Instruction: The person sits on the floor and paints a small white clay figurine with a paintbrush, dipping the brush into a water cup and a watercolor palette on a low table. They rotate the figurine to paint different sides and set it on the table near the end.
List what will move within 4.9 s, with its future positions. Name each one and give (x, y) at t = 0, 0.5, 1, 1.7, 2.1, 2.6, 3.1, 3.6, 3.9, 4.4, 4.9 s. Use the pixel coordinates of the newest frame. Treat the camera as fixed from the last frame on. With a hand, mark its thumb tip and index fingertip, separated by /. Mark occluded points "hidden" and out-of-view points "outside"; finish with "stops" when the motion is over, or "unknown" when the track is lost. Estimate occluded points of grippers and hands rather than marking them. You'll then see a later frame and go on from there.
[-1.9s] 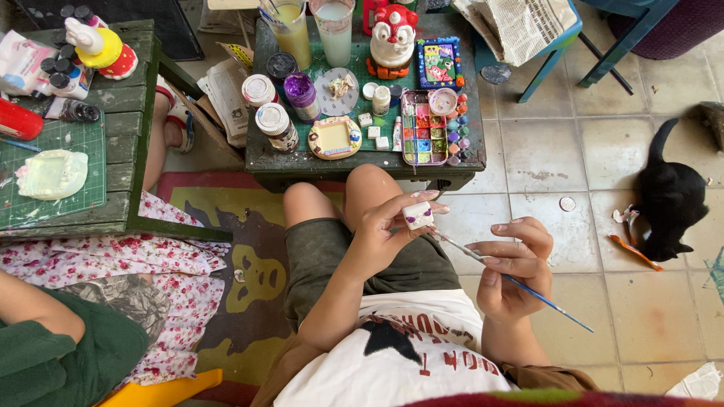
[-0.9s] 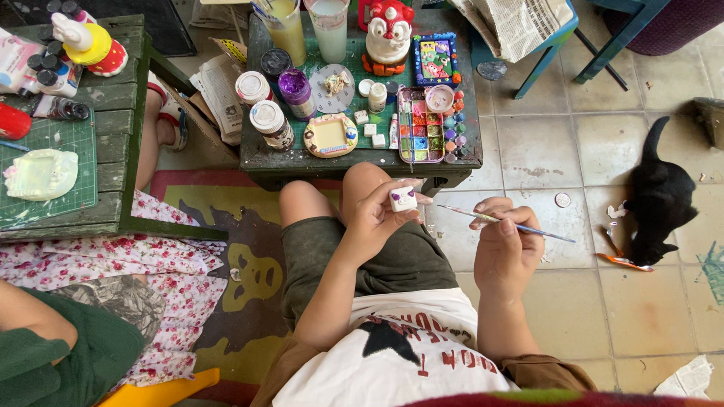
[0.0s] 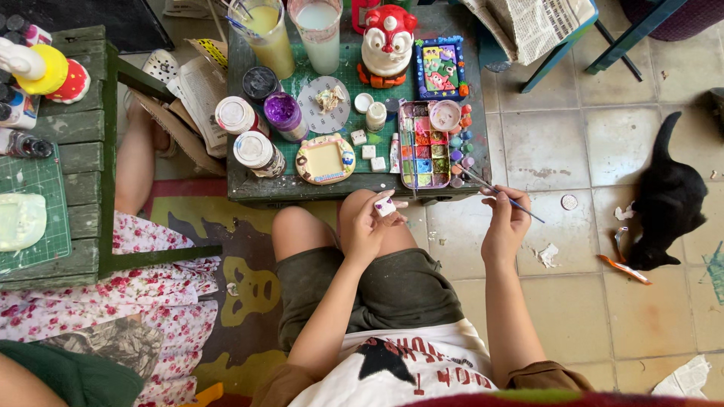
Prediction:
small white clay figurine with purple details: (385, 207) (377, 216) (389, 215) (392, 214) (384, 219) stops
thin blue-handled paintbrush: (502, 197) (465, 156) (340, 122) (374, 103) (498, 131) (458, 151) (458, 146) (459, 139) (465, 139) (459, 151) (457, 152)
left hand: (395, 212)/(393, 189) (387, 222)/(386, 200) (397, 221)/(398, 199) (401, 220)/(401, 199) (394, 224)/(394, 203) (386, 226)/(386, 206) (385, 227)/(385, 207) (387, 225)/(386, 205) stops
right hand: (501, 193)/(501, 190) (466, 157)/(468, 155) (349, 129)/(346, 119) (388, 100)/(388, 100) (513, 132)/(511, 134) (453, 150)/(452, 144) (451, 147)/(451, 144) (453, 145)/(454, 142) (455, 140)/(460, 141) (449, 160)/(445, 148) (447, 158)/(442, 149)

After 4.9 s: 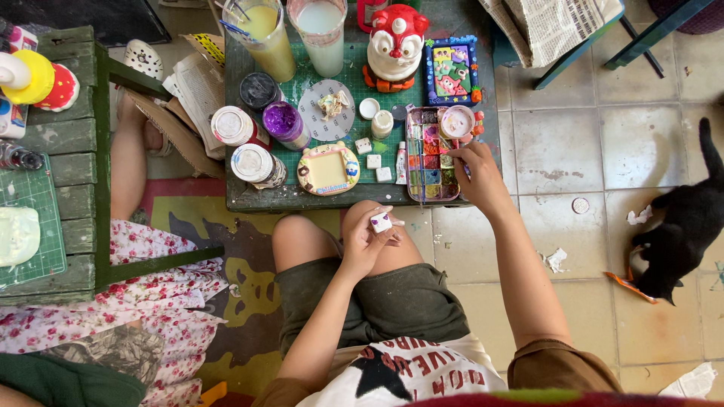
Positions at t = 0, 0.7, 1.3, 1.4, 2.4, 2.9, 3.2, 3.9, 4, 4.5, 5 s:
small white clay figurine with purple details: (380, 223) (388, 219) (395, 224) stops
thin blue-handled paintbrush: (464, 156) (466, 84) (353, 0) outside (357, 2) outside outside outside outside outside (387, 9)
left hand: (392, 229)/(392, 205) (400, 225)/(400, 201) (407, 228)/(409, 205) stops
right hand: (453, 162)/(448, 152) (492, 92)/(485, 91) (337, 3)/outside (339, 1)/outside (347, 4)/outside outside (351, 1)/outside outside outside outside (397, 7)/(402, 2)

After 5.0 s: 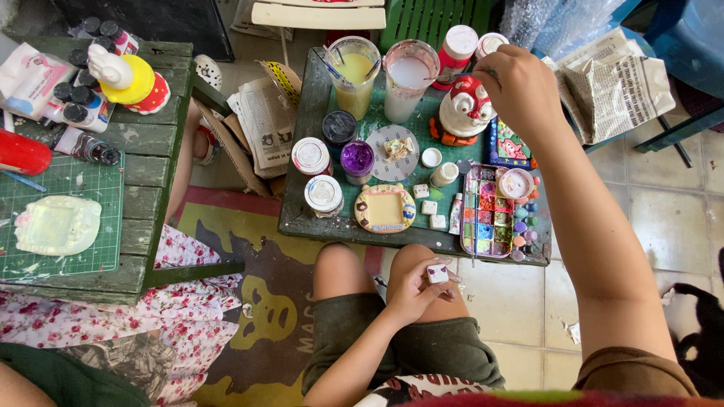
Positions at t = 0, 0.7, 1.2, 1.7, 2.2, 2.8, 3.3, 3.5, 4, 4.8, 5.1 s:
small white clay figurine with purple details: (437, 274) (435, 272) (432, 272) (431, 272) (428, 274) (424, 275) (421, 275) stops
thin blue-handled paintbrush: (466, 75) (410, 145) (444, 131) (489, 165) (492, 176) (521, 209) (508, 216) (506, 215) (511, 212) (504, 215) (513, 202)
left hand: (452, 280)/(455, 257) (447, 279)/(448, 255) (446, 279)/(448, 254) (444, 281)/(446, 257) (439, 282)/(442, 258) (436, 282)/(437, 259) (433, 282)/(434, 259) stops
right hand: (476, 74)/(482, 71) (408, 144)/(414, 142) (455, 120)/(458, 122) (478, 170)/(483, 170) (519, 168)/(512, 175) (530, 209)/(526, 208) (507, 221)/(504, 215) (506, 221)/(504, 216) (513, 217)/(511, 211) (503, 221)/(499, 211) (512, 205)/(504, 205)

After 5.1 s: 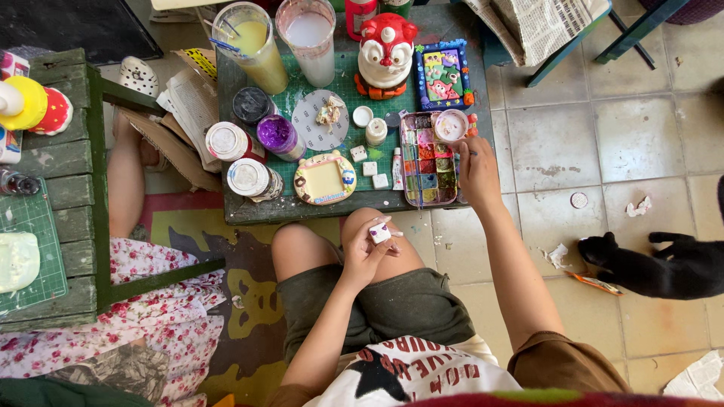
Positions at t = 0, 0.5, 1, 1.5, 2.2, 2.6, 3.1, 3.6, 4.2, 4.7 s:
small white clay figurine with purple details: (379, 233) (380, 231) (379, 232) (380, 231) (380, 229) (380, 229) (376, 223) (373, 221) (365, 210) (384, 225)
thin blue-handled paintbrush: (462, 141) (459, 136) (458, 154) (453, 157) (456, 155) (453, 150) (459, 142) (460, 139) (459, 144) (498, 246)
left hand: (392, 237)/(390, 214) (392, 237)/(391, 213) (392, 236)/(391, 214) (392, 236)/(391, 212) (393, 234)/(392, 210) (392, 233)/(391, 209) (370, 225)/(380, 201) (361, 219)/(373, 195) (355, 213)/(364, 195) (368, 240)/(379, 207)
right hand: (461, 144)/(454, 146) (456, 145)/(452, 144) (456, 160)/(451, 151) (450, 162)/(444, 152) (448, 153)/(447, 147) (449, 157)/(444, 150) (453, 145)/(453, 141) (451, 141)/(449, 145) (466, 147)/(457, 141) (517, 264)/(514, 257)

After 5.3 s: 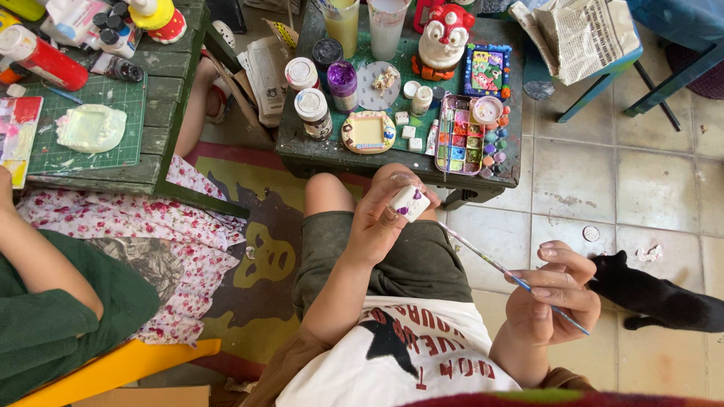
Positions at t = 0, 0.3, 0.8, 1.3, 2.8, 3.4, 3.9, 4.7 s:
thin blue-handled paintbrush: (509, 275) (508, 289) (500, 291) (487, 293) (492, 287) (493, 280) stops
left hand: (393, 215)/(409, 183) (401, 217)/(419, 187) (401, 218)/(419, 188) (402, 218)/(421, 186) (398, 217)/(419, 185) (397, 216)/(420, 188) stops
right hand: (540, 304)/(544, 291) (534, 323)/(537, 303) (524, 321)/(524, 306) (508, 315)/(512, 303) (520, 312)/(518, 300) (512, 305)/(513, 292) (519, 309)/(517, 295) (522, 305)/(517, 295)

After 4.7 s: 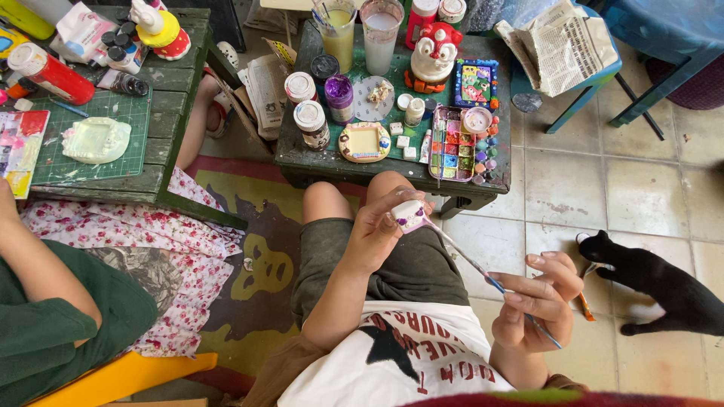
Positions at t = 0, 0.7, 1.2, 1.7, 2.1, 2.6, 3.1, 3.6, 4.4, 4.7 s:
thin blue-handled paintbrush: (492, 282) (496, 280) (495, 281) (492, 283) (494, 288) (500, 285) (512, 287) (512, 290) (504, 293) (512, 289)
left hand: (390, 221)/(418, 196) (392, 220)/(417, 196) (389, 219)/(417, 195) (389, 217)/(417, 194) (393, 222)/(412, 192) (407, 233)/(410, 198) stops
right hand: (516, 304)/(511, 295) (518, 300)/(516, 291) (512, 299)/(512, 292) (512, 303)/(513, 294) (521, 315)/(520, 299) (533, 311)/(531, 295) (535, 311)/(538, 295) (538, 311)/(539, 299) (529, 314)/(530, 302) (537, 316)/(537, 299)

